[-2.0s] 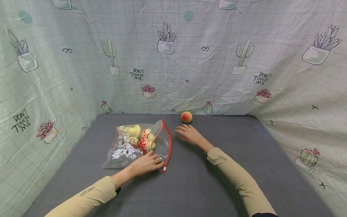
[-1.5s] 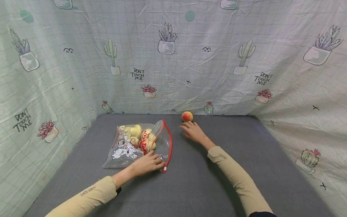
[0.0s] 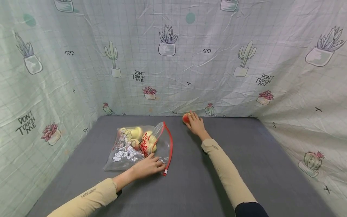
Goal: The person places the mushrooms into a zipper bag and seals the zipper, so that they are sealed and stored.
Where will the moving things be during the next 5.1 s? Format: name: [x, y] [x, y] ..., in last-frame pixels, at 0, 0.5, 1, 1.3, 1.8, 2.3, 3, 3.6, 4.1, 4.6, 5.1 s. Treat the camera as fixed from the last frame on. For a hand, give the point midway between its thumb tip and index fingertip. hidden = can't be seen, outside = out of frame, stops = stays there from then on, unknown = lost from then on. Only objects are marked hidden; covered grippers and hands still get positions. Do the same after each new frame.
red and yellow peach: [187, 119] [187, 119] [187, 118] [186, 120] [184, 122] [183, 123] [183, 126] [183, 128] [181, 132] [179, 135] [172, 140]

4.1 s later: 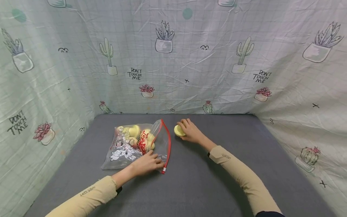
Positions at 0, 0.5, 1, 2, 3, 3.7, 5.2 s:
red and yellow peach: [179, 130] [177, 134] [171, 139] [162, 141] [159, 141] [160, 146] [161, 142]
right hand: [178, 130] [175, 135] [169, 140] [161, 142] [160, 141] [162, 153] [162, 148]

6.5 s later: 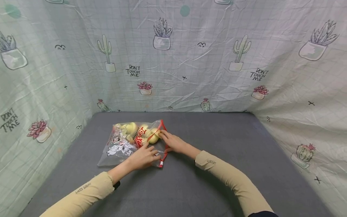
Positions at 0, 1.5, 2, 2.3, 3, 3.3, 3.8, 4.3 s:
left hand: [156, 161] [163, 159] [162, 160] [158, 162] [149, 165] [148, 167] [149, 170] [150, 170]
right hand: [160, 144] [159, 144] [161, 146] [161, 149] [161, 157] [161, 161] [164, 167] [163, 168]

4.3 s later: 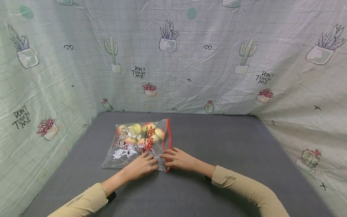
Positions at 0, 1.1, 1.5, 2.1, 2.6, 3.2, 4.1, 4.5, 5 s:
left hand: [154, 170] [162, 161] [161, 159] [163, 162] [162, 163] [160, 161] [158, 161] [157, 162] [156, 164]
right hand: [167, 169] [165, 162] [164, 160] [164, 161] [164, 157] [164, 151] [163, 145] [163, 142] [165, 140]

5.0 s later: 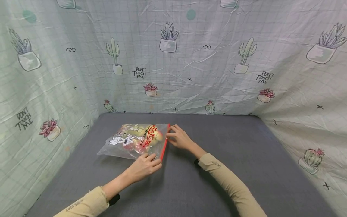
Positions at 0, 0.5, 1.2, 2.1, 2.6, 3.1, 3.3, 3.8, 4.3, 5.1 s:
left hand: [157, 165] [156, 166] [154, 169] [150, 170] [149, 170] stops
right hand: [166, 140] [166, 136] [167, 134] [168, 133] [168, 132] stops

